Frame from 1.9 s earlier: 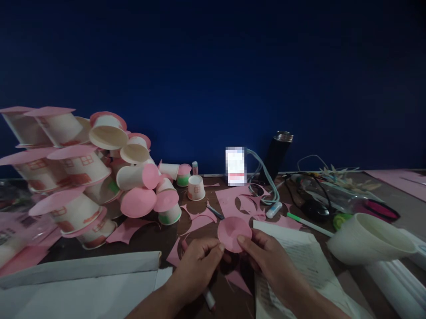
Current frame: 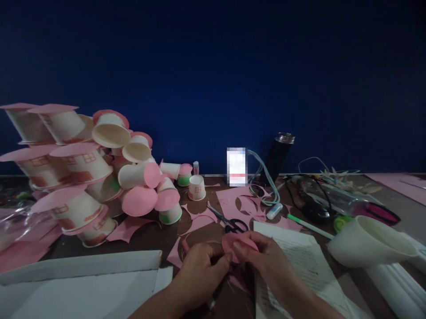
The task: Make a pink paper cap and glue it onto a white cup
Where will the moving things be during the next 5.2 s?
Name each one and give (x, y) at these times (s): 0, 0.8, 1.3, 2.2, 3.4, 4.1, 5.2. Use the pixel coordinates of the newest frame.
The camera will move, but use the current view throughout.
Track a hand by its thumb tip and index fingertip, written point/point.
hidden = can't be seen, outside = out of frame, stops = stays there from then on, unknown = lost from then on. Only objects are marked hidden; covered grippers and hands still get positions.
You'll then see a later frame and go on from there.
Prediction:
pink paper cap: (239, 245) (239, 243) (238, 243) (238, 244) (238, 245) (234, 239) (230, 257)
left hand: (229, 254)/(234, 271) (232, 253)/(236, 256) (229, 246)/(230, 260) (227, 247)/(226, 261) (229, 246)/(231, 256) (212, 243)/(224, 230) (231, 250)/(221, 255)
right hand: (234, 242)/(234, 249) (236, 238)/(233, 240) (236, 238)/(232, 242) (239, 239)/(235, 242) (234, 240)/(232, 244) (254, 222)/(244, 226) (237, 260)/(230, 226)

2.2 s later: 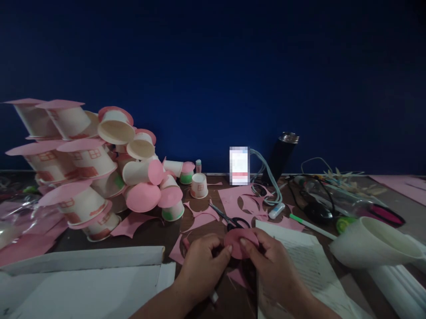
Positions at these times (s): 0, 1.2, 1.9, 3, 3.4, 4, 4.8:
pink paper cap: (240, 242) (240, 243) (237, 236) (233, 254) (233, 256) (236, 258) (237, 251)
left hand: (229, 244)/(229, 259) (231, 244)/(233, 254) (215, 240)/(227, 228) (234, 247)/(224, 252) (234, 243)/(226, 254) (234, 252)/(226, 252) (231, 245)/(219, 251)
right hand: (242, 237)/(238, 240) (237, 238)/(235, 242) (257, 220)/(247, 224) (240, 258)/(233, 224) (239, 254)/(231, 225) (242, 251)/(234, 225) (245, 241)/(237, 223)

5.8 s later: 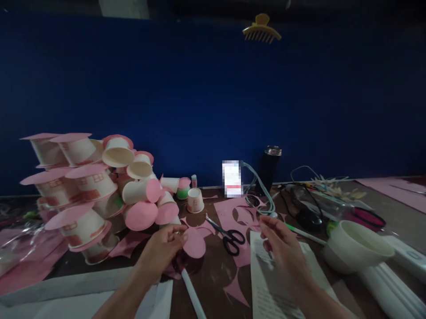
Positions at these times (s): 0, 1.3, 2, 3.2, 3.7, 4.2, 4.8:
pink paper cap: (194, 244) hidden hidden (183, 240) stops
small white paper cup: (194, 200) (198, 197) (205, 195) (234, 264) stops
glue tube with blue label: (269, 216) (268, 223) (280, 209) (255, 240) (254, 242) (255, 244) (249, 243)
left hand: (189, 231)/(186, 230) (205, 199)/(190, 184) (207, 197)/(202, 175) (238, 281)/(233, 256) (241, 279)/(232, 250) (241, 280)/(231, 252) (242, 281)/(231, 261)
right hand: (260, 220)/(261, 218) (273, 221)/(269, 218) (273, 213)/(271, 211) (247, 249)/(247, 245) (249, 250)/(249, 246) (253, 248)/(244, 229) (244, 246)/(245, 247)

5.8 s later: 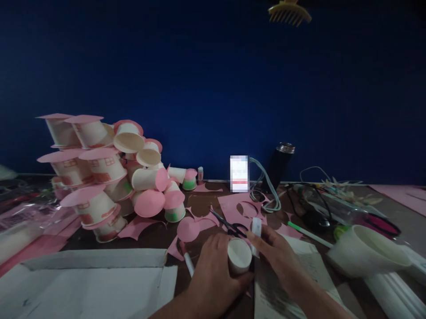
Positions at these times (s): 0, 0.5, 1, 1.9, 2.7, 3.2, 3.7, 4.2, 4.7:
glue tube with blue label: (256, 236) (262, 238) (262, 241) (267, 249) (260, 240) (260, 232) (258, 230) (258, 235) (264, 245)
left hand: (247, 272)/(238, 247) (245, 273)/(240, 249) (246, 272)/(241, 248) (247, 274)/(240, 249) (246, 273)/(241, 249) (242, 270)/(234, 232) (240, 269)/(234, 229) (250, 277)/(243, 252) (248, 277)/(243, 250)
right hand: (247, 231)/(250, 237) (254, 241)/(254, 238) (255, 246)/(254, 239) (258, 253)/(257, 251) (253, 238)/(250, 237) (255, 233)/(253, 227) (259, 230)/(254, 217) (259, 232)/(252, 216) (262, 248)/(263, 243)

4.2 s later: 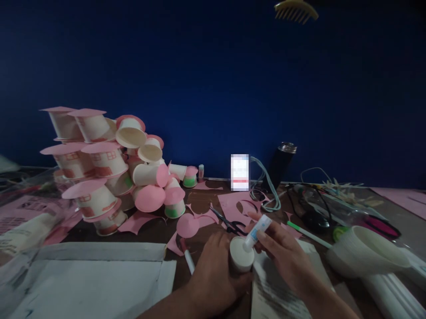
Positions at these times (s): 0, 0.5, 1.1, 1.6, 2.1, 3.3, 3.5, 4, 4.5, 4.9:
small white paper cup: (242, 254) (241, 253) (241, 255) (240, 254) (241, 253) (241, 254) (240, 254) (239, 248) (235, 249) (234, 248)
glue tube with blue label: (257, 232) (263, 242) (259, 243) (257, 242) (255, 240) (258, 243) (259, 242) (259, 238) (260, 240) (253, 230)
left hand: (247, 273)/(242, 248) (245, 273)/(241, 247) (241, 274)/(242, 244) (240, 270)/(240, 244) (241, 272)/(240, 246) (243, 272)/(240, 243) (242, 274)/(241, 243) (236, 265)/(235, 232) (238, 262)/(235, 237) (237, 260)/(233, 233)
right hand: (258, 229)/(251, 214) (260, 245)/(261, 240) (258, 251)/(263, 241) (252, 246)/(250, 239) (251, 241)/(248, 236) (250, 244)/(248, 237) (255, 244)/(246, 234) (254, 237)/(244, 224) (256, 240)/(244, 223) (252, 234)/(246, 227)

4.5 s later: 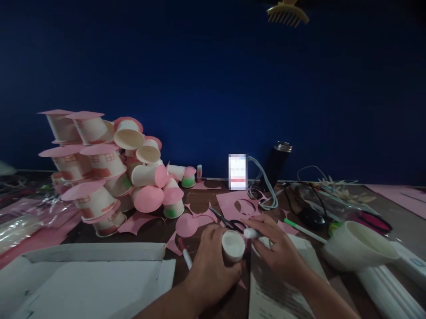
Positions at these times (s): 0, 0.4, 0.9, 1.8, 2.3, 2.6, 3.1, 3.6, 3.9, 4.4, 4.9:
glue tube with blue label: (257, 237) (250, 227) (246, 234) (254, 234) (258, 227) (262, 225) (255, 229) (254, 227) (257, 224) (254, 229) (251, 230)
left hand: (236, 259)/(233, 235) (235, 257)/(231, 230) (236, 257)/(233, 235) (237, 255)/(232, 236) (234, 257)/(230, 234) (236, 256)/(233, 234) (235, 258)/(233, 234) (236, 258)/(230, 232) (234, 257)/(225, 221) (241, 261)/(230, 235) (238, 260)/(234, 236)
right hand: (253, 237)/(241, 221) (249, 231)/(243, 225) (245, 239)/(243, 235) (252, 235)/(248, 230) (255, 227)/(255, 225) (259, 226)/(256, 221) (251, 233)/(247, 224) (253, 231)/(245, 218) (257, 223)/(250, 209) (253, 230)/(247, 211) (251, 232)/(244, 215)

